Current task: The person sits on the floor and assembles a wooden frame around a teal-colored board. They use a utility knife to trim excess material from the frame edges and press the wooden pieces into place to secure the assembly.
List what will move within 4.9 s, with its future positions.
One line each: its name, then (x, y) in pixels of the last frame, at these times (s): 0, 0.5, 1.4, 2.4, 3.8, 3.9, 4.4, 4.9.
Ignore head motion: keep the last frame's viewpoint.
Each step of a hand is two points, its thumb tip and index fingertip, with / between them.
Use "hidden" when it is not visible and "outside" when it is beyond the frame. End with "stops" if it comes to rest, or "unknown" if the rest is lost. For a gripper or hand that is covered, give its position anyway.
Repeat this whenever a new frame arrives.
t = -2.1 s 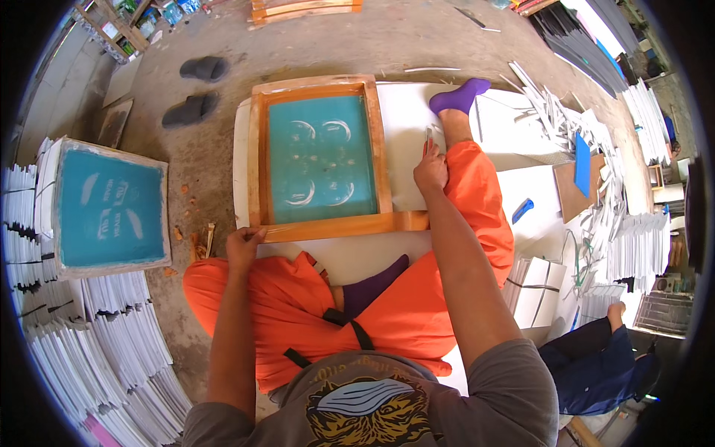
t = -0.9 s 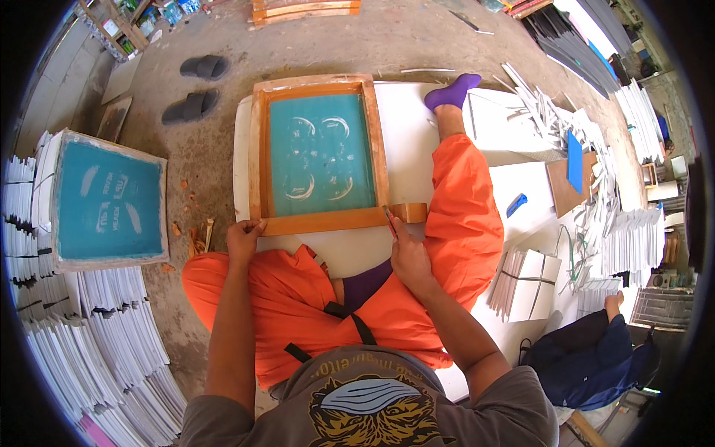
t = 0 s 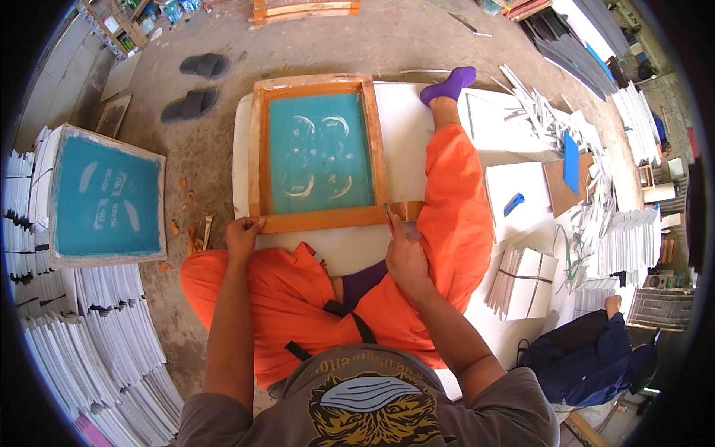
red utility knife: (391, 219) (388, 221) (387, 220) (386, 228) (415, 146) (419, 129) (428, 155) (409, 176)
roll of brown tape: (413, 210) (413, 210) (413, 210) (413, 210) (407, 186) (408, 163) (411, 142) (411, 142)
right hand: (396, 243)/(397, 215) (394, 244)/(394, 214) (393, 243)/(394, 213) (391, 251)/(393, 222) (413, 160)/(420, 160) (415, 143)/(422, 144) (418, 167)/(425, 169) (366, 199)/(370, 189)

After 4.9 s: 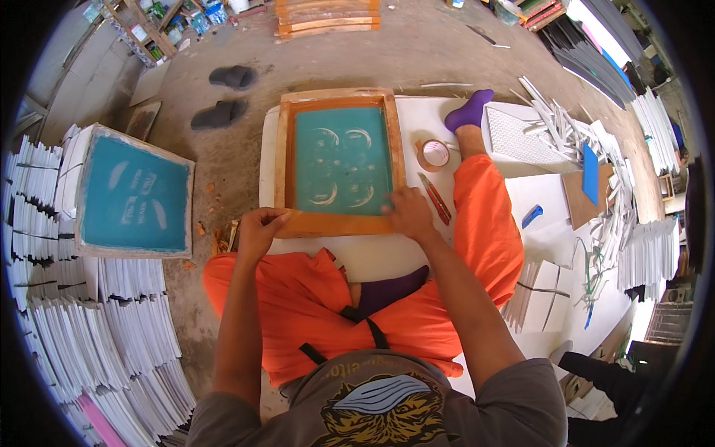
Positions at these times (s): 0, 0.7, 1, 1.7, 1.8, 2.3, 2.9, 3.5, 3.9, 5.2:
strip of brown tape: (337, 225) (339, 205) (342, 203) (340, 206) (341, 206) (342, 208) (342, 214) (342, 212) (345, 222) (345, 222)
left hand: (286, 214)/(284, 214) (275, 201)/(274, 205) (279, 205)/(276, 208) (279, 208)/(277, 203) (280, 212)/(279, 208) (283, 212)/(282, 210) (284, 219)/(284, 215) (284, 218)/(286, 213) (287, 226)/(289, 225) (290, 228)/(290, 226)
right hand: (388, 209)/(393, 199) (401, 198)/(401, 196) (404, 196)/(403, 192) (408, 206)/(406, 202) (408, 203)/(406, 199) (407, 201)/(404, 197) (402, 211)/(401, 207) (403, 211)/(402, 206) (401, 218)/(401, 215) (403, 212)/(398, 214)

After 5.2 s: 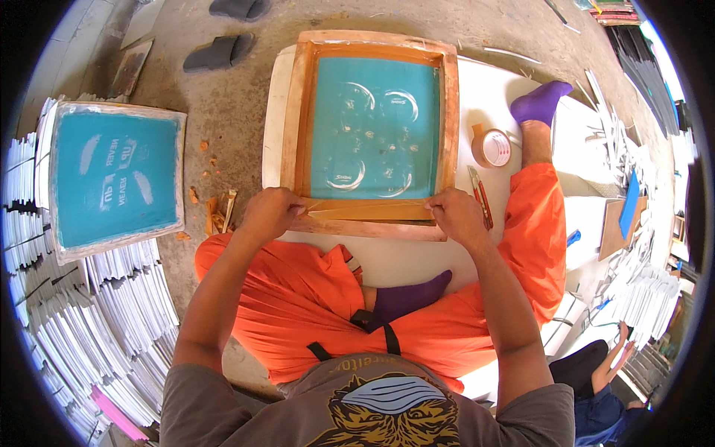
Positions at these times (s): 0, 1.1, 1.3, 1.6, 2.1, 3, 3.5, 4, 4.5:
right hand: (438, 206)/(432, 206) (432, 216)/(431, 216) (432, 216)/(432, 216) (432, 216)/(432, 216) (433, 215)/(433, 215) (432, 216)/(432, 214) (425, 213)/(426, 215) (426, 213)/(425, 215) (452, 212)/(443, 203)

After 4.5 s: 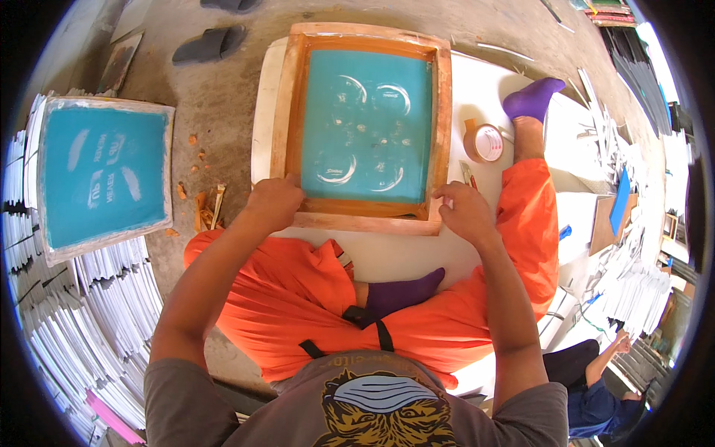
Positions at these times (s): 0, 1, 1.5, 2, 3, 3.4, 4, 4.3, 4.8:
strip of brown tape: (362, 208) (367, 209) (361, 208) (344, 206) (370, 211) (371, 211) (372, 209) (360, 208) (359, 209)
left hand: (296, 204)/(295, 200) (363, 242)/(352, 208) (353, 241)/(346, 209) (335, 239)/(324, 211) (287, 186)/(282, 186) (288, 185)/(282, 182) stops
right hand: (444, 207)/(435, 198) (393, 219)/(385, 210) (381, 221)/(381, 218) (367, 216)/(364, 214) (316, 215)/(317, 211) (295, 217)/(305, 209) (307, 217)/(308, 201) (305, 233)/(306, 212) (300, 229)/(300, 207)

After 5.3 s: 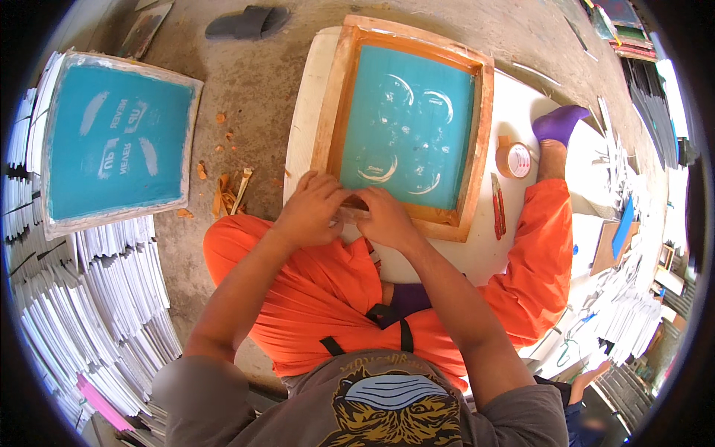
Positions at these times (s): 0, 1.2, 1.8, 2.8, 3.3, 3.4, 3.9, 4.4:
strip of brown tape: (411, 211) (399, 208) (368, 204) (373, 205) (376, 206) (376, 206) stops
left hand: (341, 217)/(344, 195) (369, 229)/(365, 205) (416, 245)/(410, 214) (427, 245)/(423, 215) (434, 248)/(426, 216) (436, 248)/(426, 216) (445, 249)/(432, 219) (448, 254)/(438, 220)
right hand: (358, 217)/(353, 194) (448, 195)/(440, 190) (466, 190)/(468, 187) (470, 209)/(463, 199) (464, 196)/(468, 199) (463, 194)/(468, 197) stops

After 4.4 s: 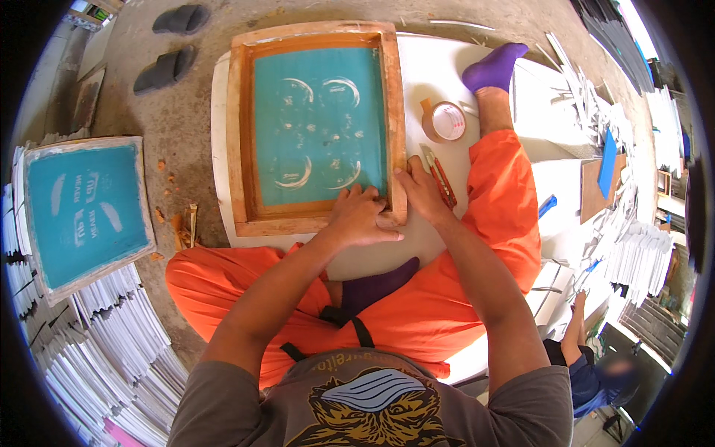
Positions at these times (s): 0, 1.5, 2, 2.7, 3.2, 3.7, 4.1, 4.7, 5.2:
strip of brown tape: (317, 208) (318, 208) (319, 207) (318, 206) (318, 206) (315, 207) (298, 210) (303, 207) (307, 205)
left hand: (397, 240)/(381, 207) (399, 229)/(382, 199) (397, 232)/(378, 206) (400, 227)/(380, 206) (396, 230)/(381, 209) (380, 235)/(364, 206) (345, 231)/(336, 212) stops
right hand: (396, 170)/(408, 172) (395, 168)/(406, 171) (394, 168)/(405, 171) (393, 168)/(404, 170) (393, 168)/(403, 170) (399, 166)/(404, 163) (354, 209)/(359, 205) (378, 191)/(374, 192) (387, 193)/(381, 194)

